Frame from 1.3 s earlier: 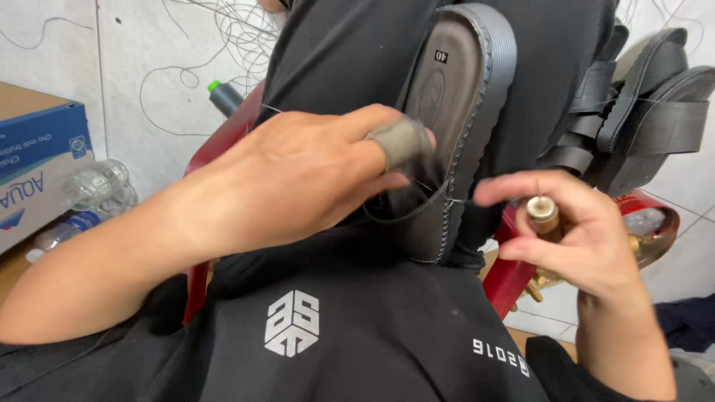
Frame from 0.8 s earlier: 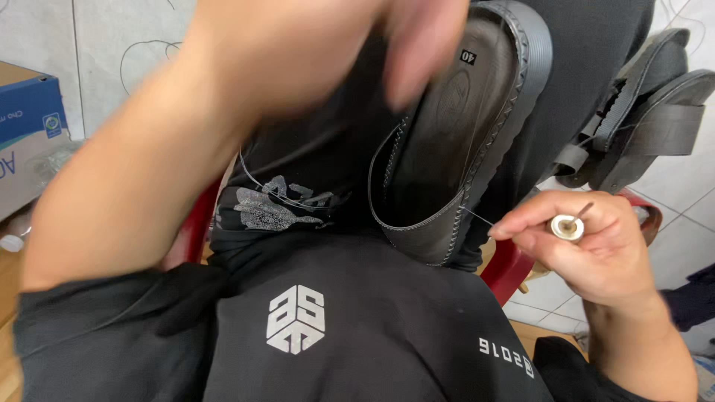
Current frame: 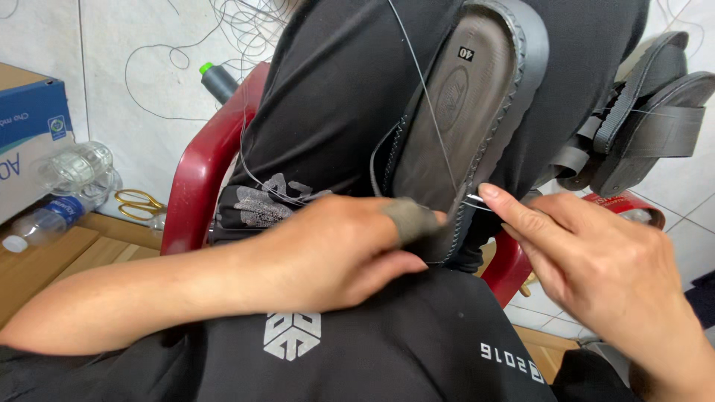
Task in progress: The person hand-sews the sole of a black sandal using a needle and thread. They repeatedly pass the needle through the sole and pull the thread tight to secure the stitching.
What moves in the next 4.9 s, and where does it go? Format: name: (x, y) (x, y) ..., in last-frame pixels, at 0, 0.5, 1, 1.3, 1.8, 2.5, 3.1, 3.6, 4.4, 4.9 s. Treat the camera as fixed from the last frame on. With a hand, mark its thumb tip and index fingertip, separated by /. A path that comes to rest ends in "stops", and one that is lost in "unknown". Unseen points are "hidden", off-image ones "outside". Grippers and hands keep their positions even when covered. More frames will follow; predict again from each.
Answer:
wooden-handled stitching awl: (516, 209) (525, 200) (498, 207) (504, 207) (504, 208) (507, 204) (506, 207) (620, 206) (582, 202) (557, 199)
grey sewing thread: (438, 128) (451, 131) (444, 184) (437, 194) (438, 186) (426, 185) (445, 196) (517, 191) (478, 195) (481, 203)
left hand: (421, 274)/(439, 235) (438, 291)/(464, 237) (408, 159)/(399, 175) (432, 204)/(435, 193) (419, 220)/(411, 213) (412, 127)/(398, 160) (430, 232)/(422, 225) (487, 182)/(457, 192) (404, 204)/(399, 184) (463, 20)/(500, 46)
right hand: (525, 226)/(491, 193) (508, 220)/(502, 202) (486, 213)/(495, 206) (475, 219)/(490, 192) (478, 215)/(488, 181) (481, 212)/(493, 178) (484, 215)/(490, 180) (590, 225)/(551, 176) (545, 245)/(553, 276) (497, 219)/(496, 215)

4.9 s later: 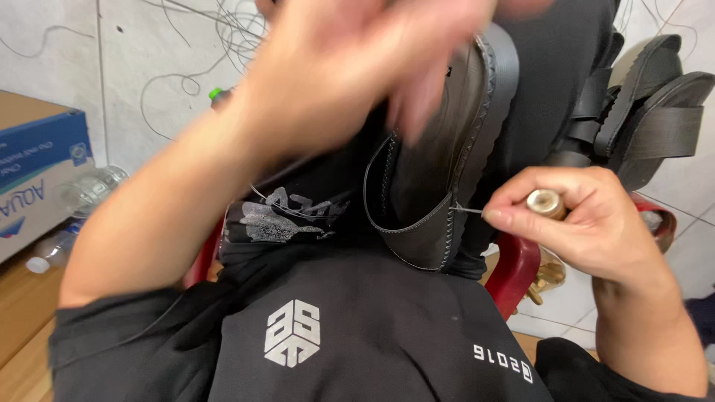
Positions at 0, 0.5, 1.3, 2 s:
wooden-handled stitching awl: (545, 204) (512, 217) (501, 221) hidden
grey sewing thread: (467, 210) (450, 203) (424, 193) (323, 147)
right hand: (489, 226)/(488, 223) (518, 235)/(496, 206) (495, 225)/(488, 188) (595, 242)/(560, 202)

